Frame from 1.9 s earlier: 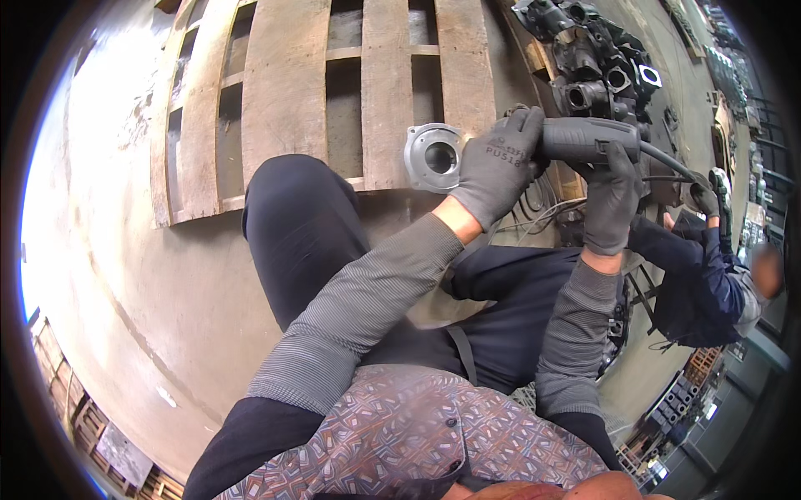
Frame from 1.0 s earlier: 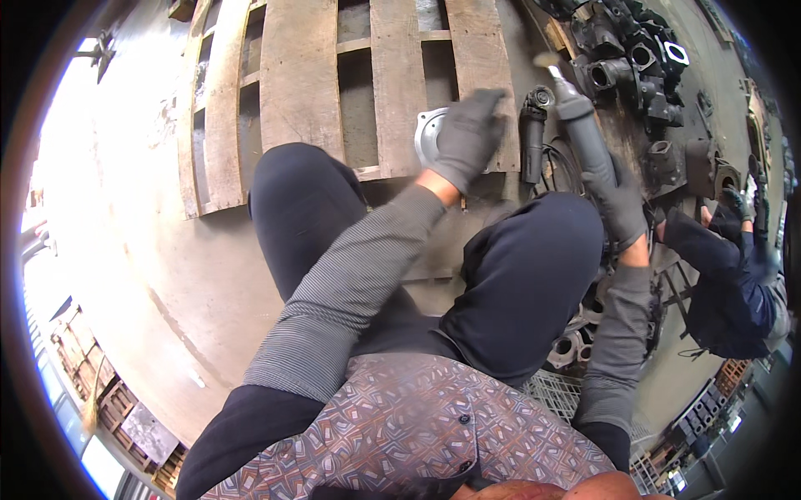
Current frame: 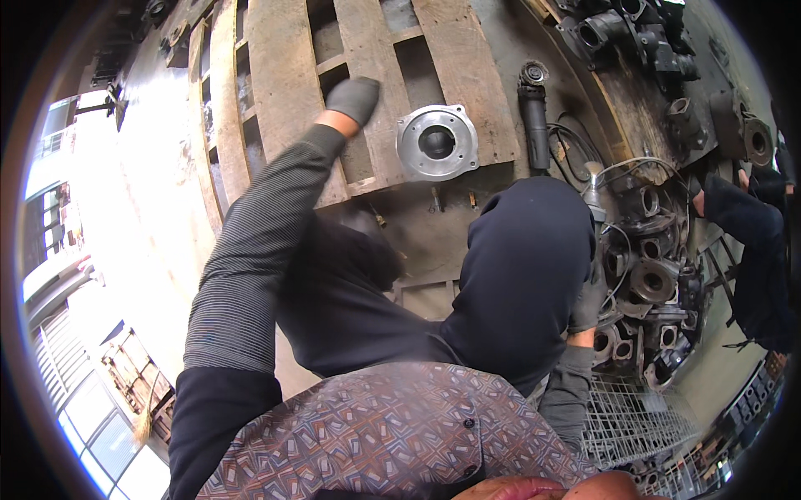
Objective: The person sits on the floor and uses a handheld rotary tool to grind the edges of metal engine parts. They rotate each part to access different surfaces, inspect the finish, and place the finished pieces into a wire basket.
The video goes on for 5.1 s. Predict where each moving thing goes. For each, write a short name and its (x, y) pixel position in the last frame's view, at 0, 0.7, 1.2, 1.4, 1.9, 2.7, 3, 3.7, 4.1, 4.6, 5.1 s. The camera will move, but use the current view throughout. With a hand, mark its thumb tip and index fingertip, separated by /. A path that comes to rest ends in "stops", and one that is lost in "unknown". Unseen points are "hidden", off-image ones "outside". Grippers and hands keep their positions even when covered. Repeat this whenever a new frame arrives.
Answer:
gray straight rotary grinder: (595, 212) (579, 242) (568, 261) (565, 273) (554, 280) (556, 274) (554, 285) (555, 293) (548, 285) (549, 283) (556, 288)
left hand: (371, 94)/(371, 92) (400, 119)/(401, 123) (380, 105)/(381, 107) (365, 95)/(368, 98) (353, 121)/(363, 118) (441, 144)/(455, 125) (526, 168)/(551, 153) (601, 291)/(628, 263) (600, 266)/(613, 253) (202, 240)/(200, 225) (267, 277)/(264, 268)
right hand: (578, 265)/(585, 252) (568, 271)/(573, 260) (551, 278)/(565, 267) (549, 286)/(560, 278) (537, 293)/(549, 288) (541, 292)/(550, 285) (538, 298)/(550, 290) (539, 307)/(548, 303) (533, 300)/(543, 295) (534, 298)/(544, 291) (540, 297)/(550, 290)

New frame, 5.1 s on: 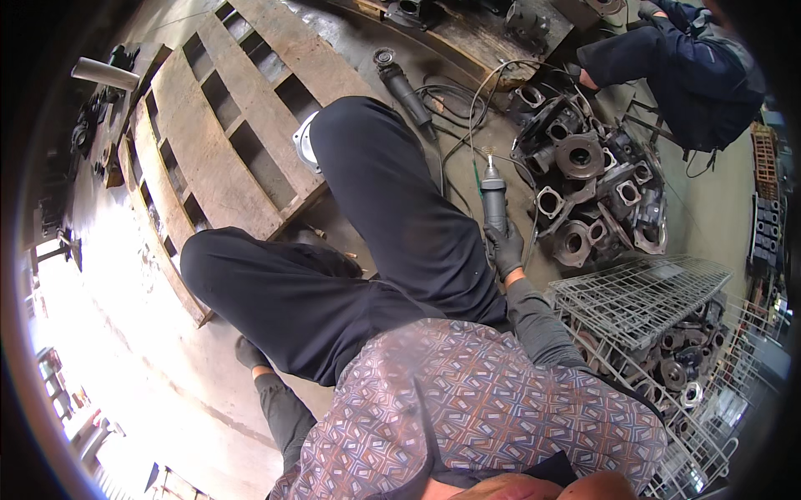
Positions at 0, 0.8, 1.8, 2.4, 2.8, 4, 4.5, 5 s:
flanged metal engine housing: (309, 141) (309, 141) (325, 138) (323, 133) (318, 128) (345, 111) stops
gray straight rotary grinder: (496, 211) (476, 216) hidden hidden hidden hidden hidden (477, 220)
left hand: (250, 336)/(245, 331) (148, 255)/(143, 244) (344, 160)/(348, 145) (342, 144)/(339, 139) (333, 141)/(327, 131) (344, 110)/(352, 118) (343, 114)/(343, 111) (296, 118)/(300, 126)
right hand: (485, 226)/(494, 218) (476, 224)/(483, 218) (477, 205)/(484, 202) (429, 135)/(433, 129) (390, 125)/(390, 120) (412, 119)/(404, 125) (457, 129)/(461, 128) (466, 233)/(485, 230)

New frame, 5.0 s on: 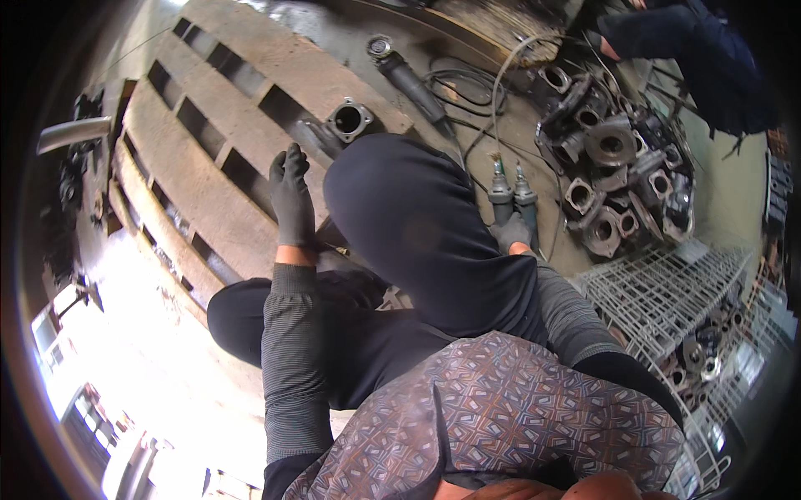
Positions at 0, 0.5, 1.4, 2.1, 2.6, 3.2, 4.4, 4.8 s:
gray straight rotary grinder: (503, 210) (531, 143) (394, 74) (388, 59) (382, 62) (387, 62) (356, 78) (355, 79)
left hand: (291, 149)/(298, 152) (284, 166)/(279, 143) (350, 78)/(390, 55) (359, 64)/(396, 49) (350, 68)/(389, 49) (357, 66)/(399, 46) (333, 90)/(358, 62) (337, 89)/(358, 67)
right hand: (494, 226)/(512, 219) (525, 172)/(539, 151) (422, 70)/(448, 21) (373, 65)/outside (388, 62)/outside (377, 61)/outside (339, 96)/(344, 30) (336, 99)/(336, 33)

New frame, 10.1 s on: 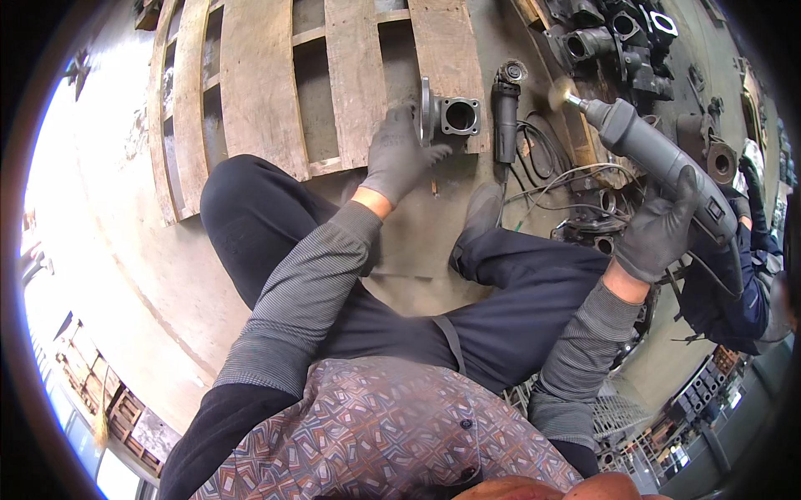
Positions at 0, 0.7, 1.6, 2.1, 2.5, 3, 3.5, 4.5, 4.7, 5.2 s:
gray straight rotary grinder: (652, 152) (648, 154) (640, 147) (607, 122) (539, 99) (511, 93) (520, 91) (530, 97) (526, 98) (518, 92)
left hand: (441, 144)/(418, 112) (440, 106)/(436, 105) (437, 96)/(435, 101) (427, 86)/(416, 105) (492, 110)/(528, 140) (478, 96)/(516, 108) (485, 92)/(521, 102) (500, 99)/(542, 106) (496, 98)/(535, 105) (484, 95)/(525, 101)
right hand: (667, 187)/(687, 165) (658, 187)/(675, 160) (659, 174)/(667, 151) (625, 141)/(637, 116) (530, 98)/(564, 74) (497, 94)/(529, 66) (509, 88)/(545, 60) (527, 95)/(561, 68) (522, 96)/(557, 66) (505, 92)/(542, 60)

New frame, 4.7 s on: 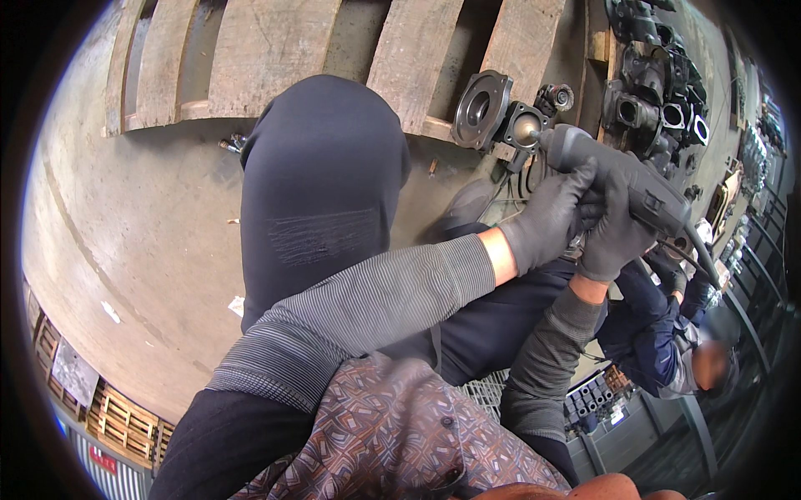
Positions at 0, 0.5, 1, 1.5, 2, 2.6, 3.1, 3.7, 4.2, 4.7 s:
left hand: (584, 156)/(606, 177) (578, 149)/(600, 169) (586, 154)/(614, 172) (584, 152)/(611, 172) (594, 158)/(619, 179) (598, 162)/(621, 182) (589, 152)/(614, 177) (568, 157)/(595, 163) (562, 151)/(585, 157) (568, 156)/(586, 156)
right hand: (610, 174)/(643, 166) (600, 164)/(638, 155) (608, 166)/(644, 158) (601, 166)/(642, 158) (612, 174)/(650, 165) (615, 174)/(649, 167) (607, 165)/(645, 157) (595, 165)/(628, 155) (598, 171)/(628, 166) (581, 160)/(620, 155)

